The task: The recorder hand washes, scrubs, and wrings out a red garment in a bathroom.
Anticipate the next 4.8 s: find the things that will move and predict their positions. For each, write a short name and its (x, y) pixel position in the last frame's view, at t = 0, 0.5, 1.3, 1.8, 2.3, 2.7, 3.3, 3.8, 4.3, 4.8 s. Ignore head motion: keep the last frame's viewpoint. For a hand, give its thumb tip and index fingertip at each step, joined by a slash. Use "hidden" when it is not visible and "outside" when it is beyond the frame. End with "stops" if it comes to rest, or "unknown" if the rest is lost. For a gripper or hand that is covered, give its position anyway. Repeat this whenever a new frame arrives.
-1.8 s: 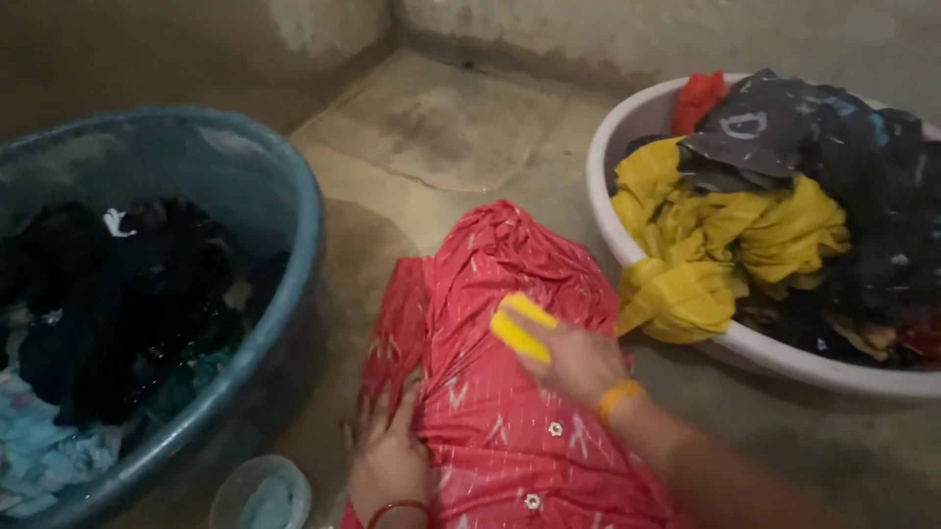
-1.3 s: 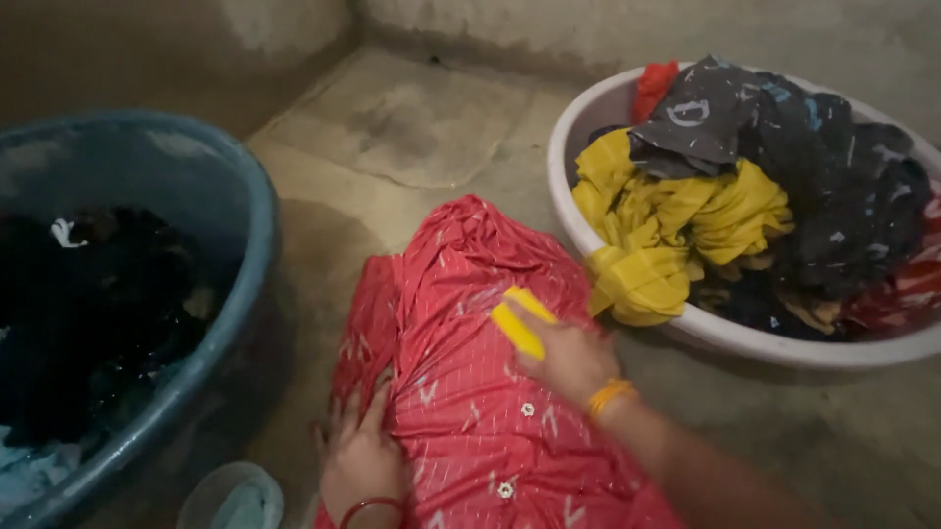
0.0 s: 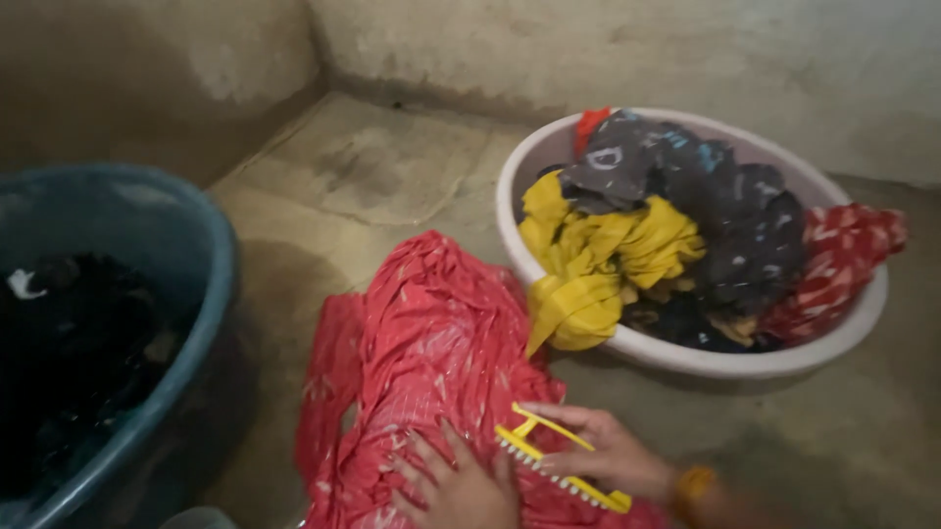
red patterned garment: (426, 404) (394, 401) hidden hidden hidden (390, 426) (405, 421) (410, 419) (384, 407) (395, 406)
yellow scrub brush: (559, 460) (446, 366) (421, 377) (406, 371) (388, 321) (400, 301) (374, 345) (402, 331) (413, 291) (456, 282)
left hand: (506, 454)/(435, 417) (375, 463)/(314, 418) unknown
right hand: (547, 465)/(522, 408) (424, 387)/(430, 328) (427, 395)/(417, 350) (404, 391)/(394, 337) (388, 346)/(379, 300) (390, 324)/(387, 279) (381, 371)/(360, 327) (403, 359)/(380, 316) (404, 316)/(404, 270) (441, 309)/(440, 265)

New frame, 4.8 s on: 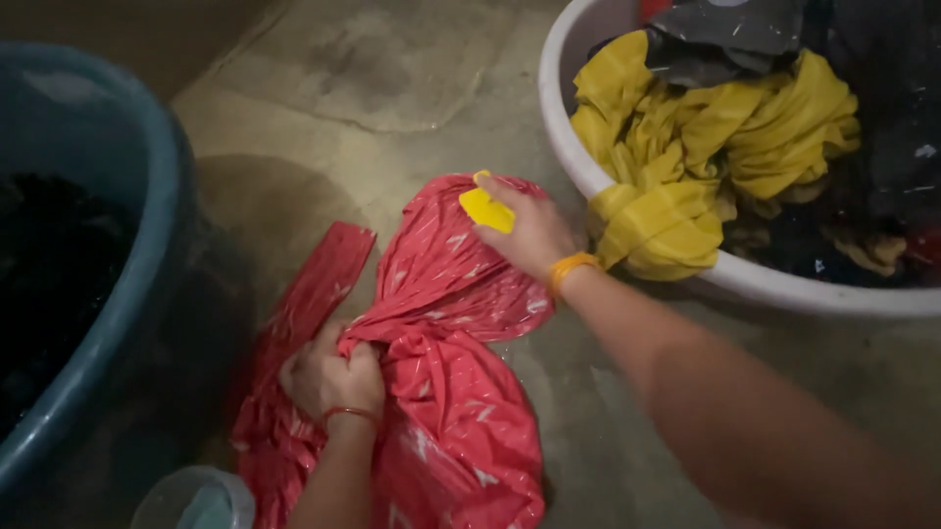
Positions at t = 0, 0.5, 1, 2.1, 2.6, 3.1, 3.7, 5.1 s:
red patterned garment: (419, 353) (412, 346) (406, 356) (412, 374) (408, 351) (406, 351) (409, 360) (420, 363)
yellow scrub brush: (490, 207) (488, 215) (492, 200) (433, 244) (419, 232) (410, 211) (441, 206) (480, 208)
left hand: (353, 339)/(344, 323) (386, 328)/(355, 329) (343, 315)/(344, 327) (393, 350)/(386, 357) (395, 340)/(385, 355) (394, 342)/(383, 356) (396, 338)/(378, 344) (406, 337)/(386, 347)
right hand: (471, 241)/(468, 185) (470, 247)/(467, 195) (474, 235)/(468, 187) (425, 277)/(406, 231) (414, 265)/(400, 212) (404, 244)/(397, 192) (437, 235)/(429, 180) (471, 250)/(464, 218)

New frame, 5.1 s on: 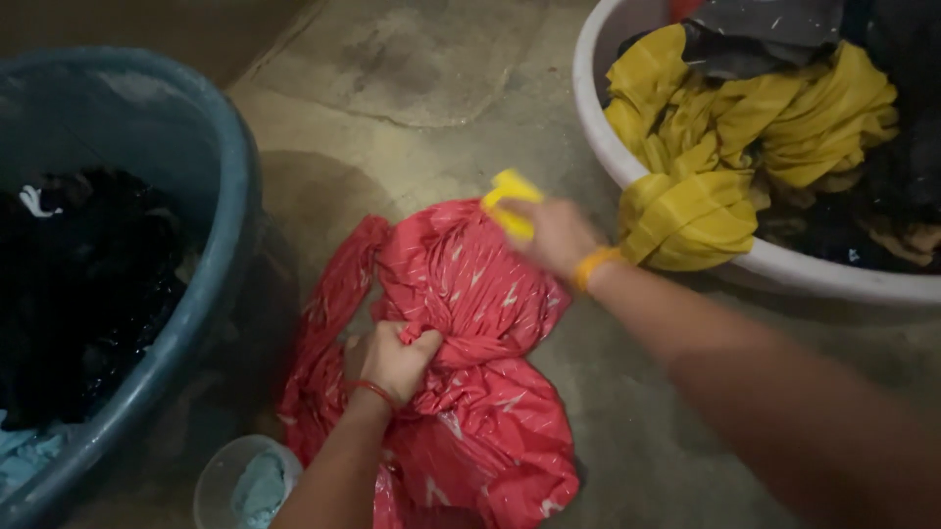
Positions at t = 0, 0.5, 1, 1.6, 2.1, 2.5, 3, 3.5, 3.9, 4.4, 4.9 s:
red patterned garment: (448, 360) (453, 358) (448, 357) (456, 371) (506, 371) (509, 364) (513, 382) (499, 372) (503, 374) (521, 386) (490, 368)
yellow scrub brush: (513, 204) (503, 191) (488, 233) (518, 209) (520, 238) (510, 238) (523, 239) (398, 276) (418, 315) (467, 236) (420, 236)
left hand: (437, 333)/(414, 343) (440, 330)/(420, 342) (436, 329)/(414, 339) (510, 318)/(483, 325) (463, 297)/(432, 282) (382, 246)/(359, 238) (466, 369)/(397, 344) (423, 356)/(352, 332) (409, 354)/(360, 331) (396, 295)/(373, 276) (430, 330)/(438, 311)
right hand: (503, 247)/(496, 214) (489, 229)/(486, 209) (493, 275)/(473, 242) (512, 260)/(499, 226) (519, 284)/(504, 242) (506, 282)/(495, 238) (516, 282)/(505, 242) (424, 308)/(392, 279) (441, 340)/(403, 308) (466, 276)/(450, 236) (429, 274)/(406, 240)

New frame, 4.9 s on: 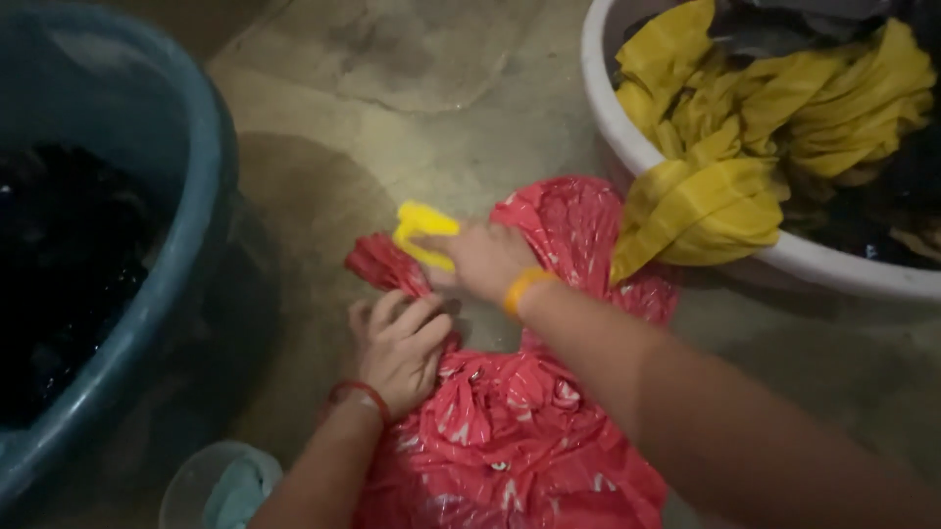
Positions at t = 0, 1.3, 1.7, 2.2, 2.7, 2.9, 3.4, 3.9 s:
red patterned garment: (500, 382) (496, 362) (491, 381) (491, 366) (502, 379) (509, 380) (516, 384) (522, 388)
yellow scrub brush: (428, 237) (484, 280) (473, 278) (480, 266) (494, 254) (495, 244) (508, 231) (539, 240)
left hand: (436, 339)/(445, 318) (447, 314)/(438, 305) (437, 318)/(427, 309) (437, 312)/(425, 303) (428, 297)/(410, 298) (431, 288)/(411, 290) (432, 281)/(408, 280) (519, 320)/(487, 288)
right hand: (436, 278)/(413, 240) (481, 326)/(472, 265) (473, 319)/(466, 264) (474, 301)/(464, 249) (484, 282)/(483, 230) (488, 271)/(489, 220) (500, 259)/(501, 212) (533, 222)/(519, 204)

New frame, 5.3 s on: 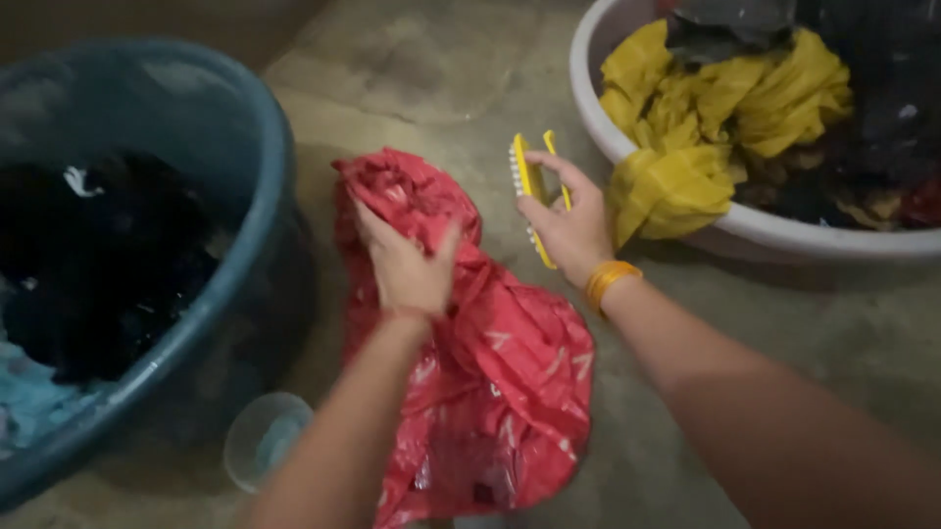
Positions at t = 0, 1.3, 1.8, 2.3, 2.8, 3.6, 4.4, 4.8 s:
red patterned garment: (463, 338) (414, 308) (411, 302) (417, 313) (409, 259) (417, 245) (409, 257) (410, 251)
yellow scrub brush: (540, 195) (454, 321) (467, 329) (478, 301) (483, 216) (400, 273) (383, 293) (419, 273)
left hand: (444, 232)/(370, 212) (452, 386)/(426, 333) (448, 381)/(421, 331) (454, 379)/(427, 329) (461, 291)/(430, 249) (353, 341)/(321, 300) (361, 340)/(340, 299) (356, 345)/(342, 292)
right hand: (518, 203)/(522, 161) (465, 356)/(431, 330) (474, 335)/(454, 300) (482, 321)/(459, 281) (477, 252)/(468, 214) (401, 301)/(400, 265) (388, 327)/(383, 302) (418, 314)/(420, 282)

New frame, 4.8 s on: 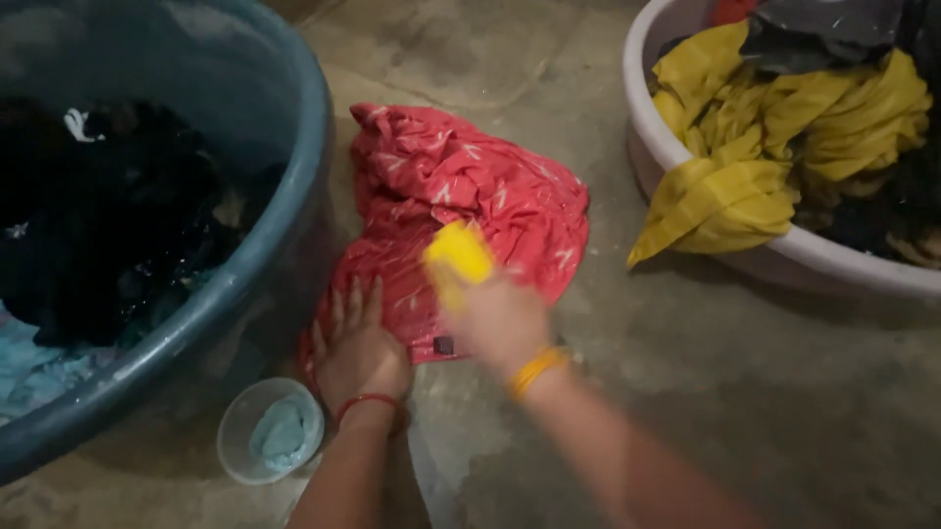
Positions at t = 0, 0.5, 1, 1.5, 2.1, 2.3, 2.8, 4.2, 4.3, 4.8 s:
red patterned garment: (448, 235) (458, 233) (456, 233) (455, 223) (454, 226) (453, 228) (456, 225) (477, 229) stops
yellow scrub brush: (459, 260) (544, 245) (546, 247) (443, 257) (435, 259) (537, 239) (492, 268) (770, 346) (765, 358) (765, 358)
left hand: (384, 329)/(372, 272) (382, 330)/(370, 273) (378, 324)/(367, 269) (376, 323)/(366, 267) (370, 318)/(361, 269) (367, 320)/(363, 266) (371, 316)/(366, 263) (375, 306)/(370, 258) (370, 303)/(363, 256) (365, 298)/(330, 251)
right hand: (455, 303)/(457, 269) (523, 278)/(524, 242) (514, 277)/(522, 258) (430, 307)/(417, 264) (426, 297)/(443, 283) (509, 270)/(511, 237) (477, 315)/(468, 274) (651, 351)/(668, 309) (594, 318)/(611, 284) (476, 237)/(485, 238)

